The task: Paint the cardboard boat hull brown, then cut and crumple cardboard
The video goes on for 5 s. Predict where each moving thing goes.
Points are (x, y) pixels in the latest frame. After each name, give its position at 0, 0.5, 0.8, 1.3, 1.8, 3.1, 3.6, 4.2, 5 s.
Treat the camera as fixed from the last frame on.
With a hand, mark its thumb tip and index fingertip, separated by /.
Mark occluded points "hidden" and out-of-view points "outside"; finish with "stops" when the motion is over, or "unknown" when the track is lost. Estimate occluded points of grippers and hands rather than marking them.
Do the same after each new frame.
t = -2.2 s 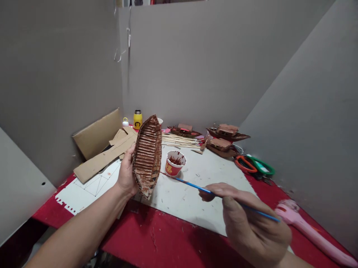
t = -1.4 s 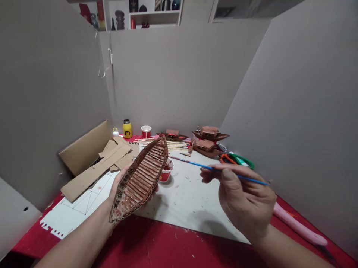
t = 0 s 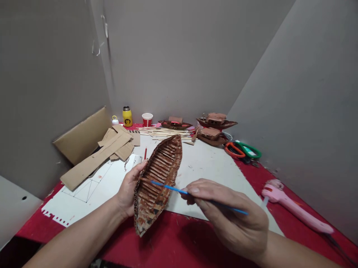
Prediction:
brown ribbed cardboard boat hull: (157, 183) (157, 183) (157, 188) (156, 189) (154, 184) (158, 179) (156, 176) (152, 172) (150, 170)
blue paintbrush: (194, 196) (198, 196) (208, 167) (220, 154) (233, 150) (203, 190) (207, 200) (212, 206) (212, 209)
left hand: (149, 163)/(159, 166) (147, 161)/(160, 161) (148, 164)/(163, 167) (149, 165)/(160, 169) (147, 162)/(157, 164) (147, 162)/(153, 162) (144, 160)/(152, 161) (143, 158)/(158, 153) (140, 156)/(153, 153)
right hand: (196, 199)/(192, 193) (201, 199)/(198, 194) (207, 169)/(206, 164) (215, 157)/(217, 151) (223, 153)/(227, 148) (201, 186)/(198, 188) (203, 200)/(198, 209) (205, 201)/(201, 207) (210, 206)/(204, 211)

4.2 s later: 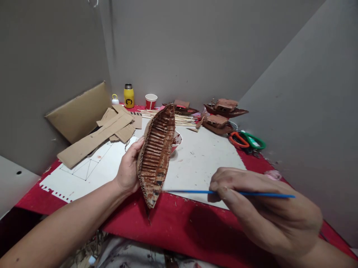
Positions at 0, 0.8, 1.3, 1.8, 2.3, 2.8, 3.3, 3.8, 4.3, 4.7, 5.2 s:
brown ribbed cardboard boat hull: (157, 155) (155, 153) (153, 153) (156, 159) (160, 163) (161, 164) (161, 164) (161, 164) (161, 167) (162, 168) (159, 166)
blue paintbrush: (227, 194) (228, 198) (228, 187) (224, 200) (213, 201) (224, 203) (217, 208) (212, 211) (248, 181) (227, 167) (250, 170)
left hand: (147, 139)/(165, 135) (144, 137)/(160, 134) (143, 137)/(157, 134) (146, 141)/(159, 142) (149, 144)/(165, 146) (149, 144)/(165, 146) (150, 145)/(162, 146) (150, 144)/(160, 145) (151, 145)/(160, 147) (153, 147)/(163, 148) (149, 145)/(160, 147)
right hand: (216, 188)/(214, 195) (224, 194)/(219, 199) (219, 185)/(218, 189) (217, 201)/(208, 199) (204, 200)/(195, 204) (209, 199)/(201, 208) (207, 203)/(198, 208) (207, 209)/(198, 213) (226, 180)/(223, 174) (214, 170)/(213, 163) (226, 168)/(226, 161)

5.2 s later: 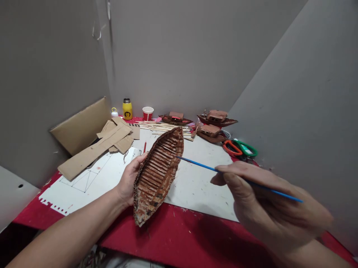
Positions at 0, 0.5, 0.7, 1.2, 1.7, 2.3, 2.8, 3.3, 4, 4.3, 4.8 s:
blue paintbrush: (235, 176) (222, 173) (220, 172) (223, 171) (220, 173) (211, 171) (218, 165) (231, 164) (210, 166) (221, 154) (218, 158)
left hand: (148, 155)/(158, 157) (152, 158)/(162, 160) (152, 157)/(162, 160) (152, 156)/(161, 158) (153, 158)/(165, 160) (154, 157)/(164, 159) (153, 156)/(172, 163) (148, 152)/(169, 157) (148, 152)/(163, 150) (150, 152)/(161, 155) (150, 151)/(160, 152)
right hand: (217, 175)/(214, 169) (208, 175)/(208, 166) (208, 174)/(207, 166) (213, 171)/(209, 170) (209, 175)/(210, 165) (207, 172)/(201, 167) (212, 167)/(210, 164) (218, 165)/(217, 160) (204, 166)/(200, 164) (212, 156)/(210, 153) (211, 161)/(208, 159)

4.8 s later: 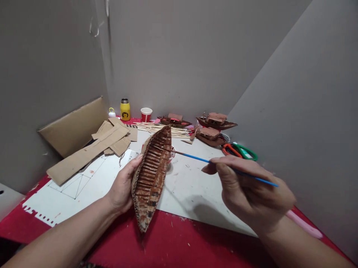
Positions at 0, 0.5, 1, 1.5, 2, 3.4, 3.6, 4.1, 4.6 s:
brown ribbed cardboard boat hull: (152, 177) (151, 178) (151, 182) (152, 186) (152, 189) (153, 192) stops
blue paintbrush: (219, 165) (220, 171) (223, 169) (228, 170) (220, 172) (228, 190) (215, 183) (227, 192) (226, 191)
left hand: (145, 155)/(156, 157) (145, 155)/(158, 155) (145, 159)/(157, 159) (144, 159)/(164, 164) (145, 161)/(162, 165) (146, 160)/(168, 168) stops
right hand: (212, 168)/(208, 167) (209, 172)/(206, 167) (212, 170)/(209, 167) (217, 170)/(215, 165) (213, 172)/(208, 170) (210, 188)/(204, 181) (206, 186)/(198, 179) (209, 189)/(201, 183) (208, 189)/(200, 183)

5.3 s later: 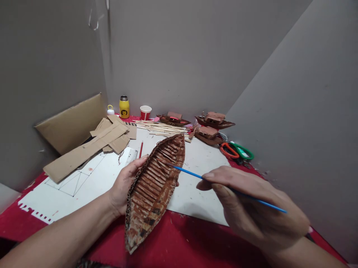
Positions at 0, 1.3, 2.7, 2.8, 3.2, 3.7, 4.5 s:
blue paintbrush: (224, 187) hidden (243, 217) (245, 227) (236, 245) (228, 235) (231, 196)
left hand: (148, 159)/(169, 168) (146, 157)/(161, 161) (143, 158)/(158, 155) (144, 158)/(160, 156) (145, 157)/(158, 157) (149, 159)/(158, 161) (153, 161)/(162, 164)

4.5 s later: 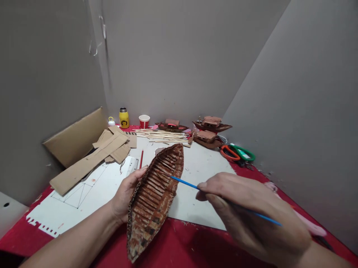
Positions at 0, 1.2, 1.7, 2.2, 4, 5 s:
brown ribbed cardboard boat hull: (155, 200) (152, 204) (154, 206) (156, 209) (158, 206) (156, 202)
blue paintbrush: (219, 197) (220, 184) (223, 171) (221, 175) (210, 227) (207, 194)
left hand: (151, 169)/(160, 171) (157, 172)/(178, 188) unknown
right hand: (208, 192)/(197, 197) (212, 184)/(211, 185) (211, 172)/(211, 173) (209, 174)/(209, 175) (198, 218)/(185, 225) (199, 198)/(198, 205)

